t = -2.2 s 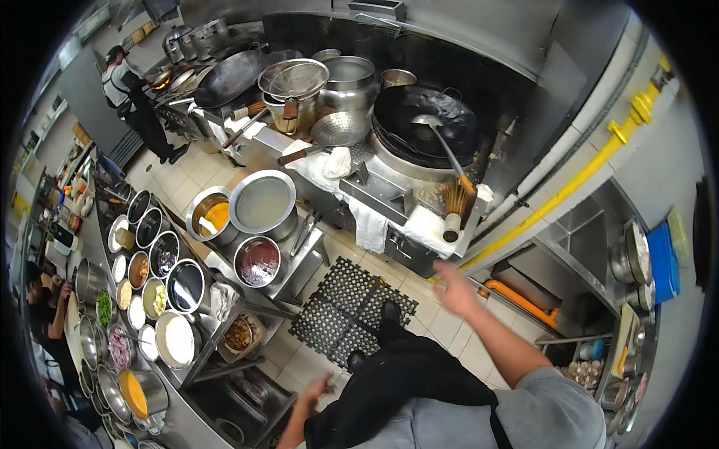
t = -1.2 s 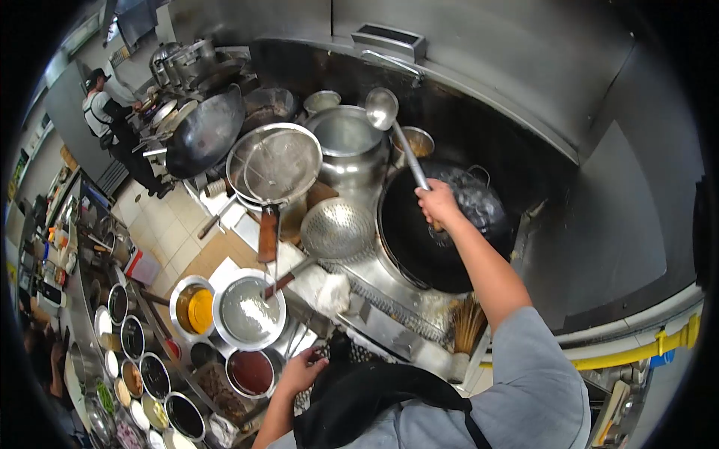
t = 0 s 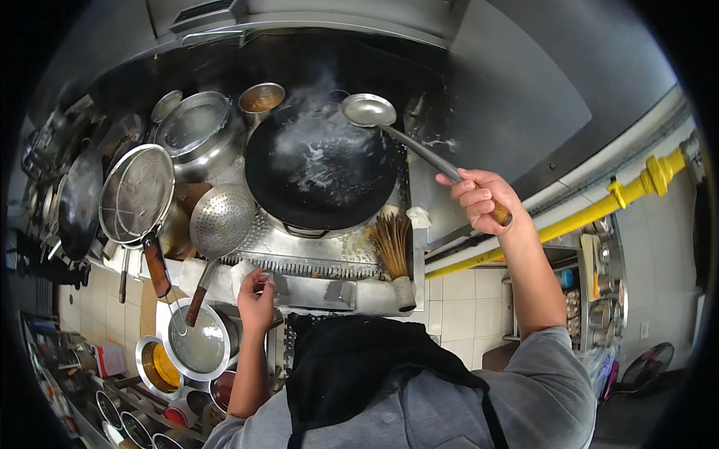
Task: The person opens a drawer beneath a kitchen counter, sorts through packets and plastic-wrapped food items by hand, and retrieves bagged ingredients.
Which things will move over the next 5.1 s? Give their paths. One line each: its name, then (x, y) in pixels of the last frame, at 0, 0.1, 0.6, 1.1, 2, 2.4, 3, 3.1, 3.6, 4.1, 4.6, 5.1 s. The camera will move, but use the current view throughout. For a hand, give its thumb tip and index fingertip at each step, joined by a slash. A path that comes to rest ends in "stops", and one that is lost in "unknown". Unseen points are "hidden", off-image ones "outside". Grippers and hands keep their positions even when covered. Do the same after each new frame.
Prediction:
long steel ladle with wooden grip: (416, 147) (442, 148) (439, 148) (326, 153) (318, 218) stops
bamboo wok brush: (395, 258) (395, 258) (395, 258) (395, 258) (384, 260) (376, 260) (369, 272) (367, 273) (385, 257) (411, 233) (399, 242) (377, 266)
small pale yellow sponge: (389, 211) (389, 211) (389, 211) (389, 211) (389, 211) (389, 211) (392, 207) (399, 204) (419, 187) stops
left hand: (270, 283)/(261, 270) (277, 284)/(267, 270) (261, 309)/(248, 295) (240, 299)/(227, 283) (366, 303)/(363, 289) (375, 293)/(362, 271) (365, 305)/(347, 282) (361, 307)/(345, 283) (379, 296)/(357, 268) (336, 293)/(320, 270) (298, 303)/(286, 285) (296, 295)/(289, 278)
right hand: (463, 171)/(447, 177) (477, 172)/(466, 176) (451, 202)/(458, 187) (389, 207)/(382, 180) (400, 285)/(402, 274) (416, 207)/(415, 209) (403, 200)/(401, 199) (413, 190)/(411, 190) (396, 261)/(393, 276) (411, 245)/(403, 249) (382, 248)/(386, 254) (380, 273)/(379, 257)

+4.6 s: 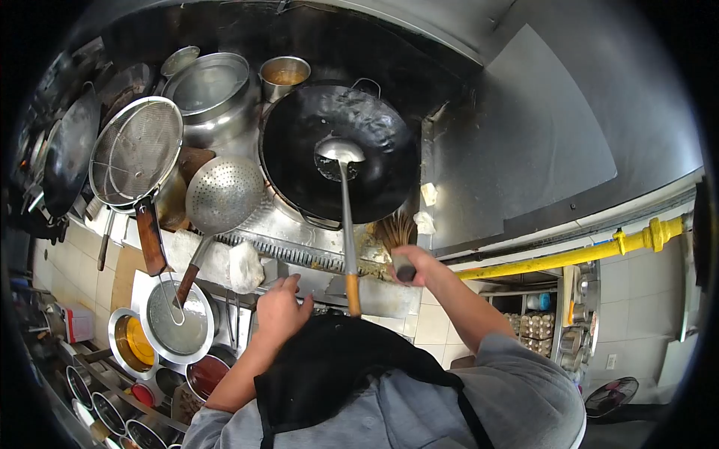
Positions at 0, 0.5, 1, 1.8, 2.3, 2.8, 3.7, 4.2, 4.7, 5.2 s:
long steel ladle with wooden grip: (347, 213) (347, 213) (347, 213) (347, 213) (347, 213) (347, 213) (207, 88) (231, 68) (343, 44) (438, 104)
bamboo wok brush: (399, 244) (375, 263) (405, 265) (404, 271) (374, 261) (401, 268) (405, 269) (406, 269) (409, 279) (443, 257)
left hand: (309, 298)/(297, 277) (309, 290)/(302, 271) (316, 296)/(310, 277) (312, 300)/(309, 280) (313, 297)/(309, 279) (358, 269)/(360, 278) (226, 111)/(228, 118) (231, 71)/(221, 79) (337, 43)/(324, 45) (433, 102)/(425, 103)
right hand: (394, 250)/(396, 257) (393, 276)/(391, 259) (430, 268)/(428, 264) (427, 269)/(422, 278) (399, 268)/(394, 261) (420, 276)/(418, 269) (420, 299)/(427, 282) (420, 300)/(425, 285) (422, 312)/(424, 298) (445, 297)/(456, 277)

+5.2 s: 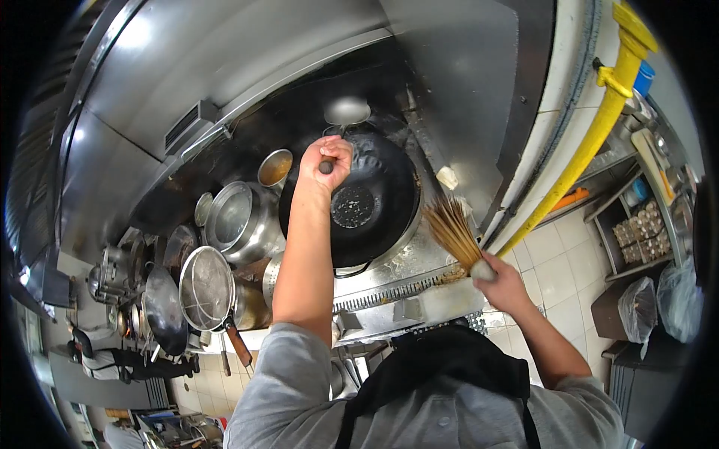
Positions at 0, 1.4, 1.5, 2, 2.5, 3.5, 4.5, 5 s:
long steel ladle with wooden grip: (340, 130) (358, 142) (343, 142) (307, 177) (261, 206) (275, 307) (289, 311) (289, 311)
bamboo wok brush: (461, 241) (454, 251) (451, 250) (420, 277) (461, 251) (455, 244) stops
large black wok: (356, 200) (356, 200) (356, 200) (356, 200) (356, 200) (356, 200) (356, 200) (340, 210)
left hand: (335, 134)/(326, 143) (367, 182)/(360, 184) (354, 183)/(350, 184) (316, 215)/(314, 216) (276, 246)/(274, 247) (295, 342)/(286, 342) (300, 398)/(298, 395) (353, 442)/(347, 442)
right hand: (478, 280)/(487, 252) (464, 279)/(470, 259) (464, 274)/(467, 256) (444, 271)/(430, 270) (461, 258)/(458, 248) (336, 300)/(320, 277) (313, 341)/(296, 319) (331, 288)/(337, 282)

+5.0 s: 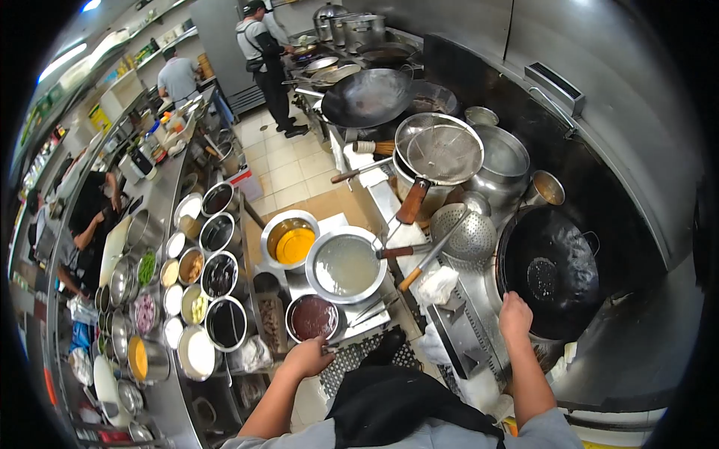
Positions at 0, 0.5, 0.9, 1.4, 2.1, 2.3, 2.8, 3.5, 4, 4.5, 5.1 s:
large black wok: (547, 273) (535, 304) (509, 327) (509, 327) (509, 327) (509, 327) (509, 327) (509, 327) hidden hidden hidden
white hand towel: (434, 346) (434, 346) (434, 346) (434, 346) (429, 347) (425, 348) (423, 357) (418, 368) hidden hidden hidden
left hand: (333, 356)/(324, 346) (323, 427)/(313, 413) (274, 434)/(266, 417) (265, 444)/(258, 430) (409, 367)/(404, 361) (405, 373)/(407, 365) (393, 399)/(409, 392) outside (283, 443)/(296, 441) outside outside
right hand: (508, 296)/(511, 299) (459, 341)/(466, 346) (420, 358)/(442, 340) (440, 348)/(441, 347) (410, 391)/(398, 386) (416, 376)/(391, 377) (403, 373)/(386, 377) (370, 407)/(378, 396) (311, 411)/(318, 399) outside/(272, 442) outside

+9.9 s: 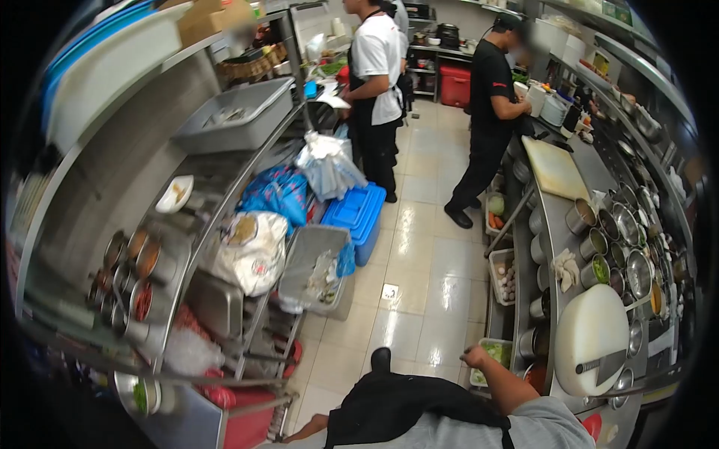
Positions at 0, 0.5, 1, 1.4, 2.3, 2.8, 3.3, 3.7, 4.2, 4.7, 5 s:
left hand: (338, 425)/(339, 422) (384, 234)/(377, 235) (413, 199)/(404, 207) (398, 164)/(389, 170) (396, 80)/(390, 84) (391, 86)/(382, 93) (386, 86)/(380, 89) (384, 87)/(377, 89) (421, 110)/(416, 117) (439, 124)/(438, 133) (440, 126)/(440, 134)
right hand: (460, 357)/(465, 353) (476, 358)/(478, 359) (489, 234)/(491, 236) (441, 155)/(444, 158) (395, 96)/(391, 97) (394, 92)/(388, 89) (399, 96)/(389, 92) (413, 118)/(409, 120) (424, 100)/(422, 105) stops

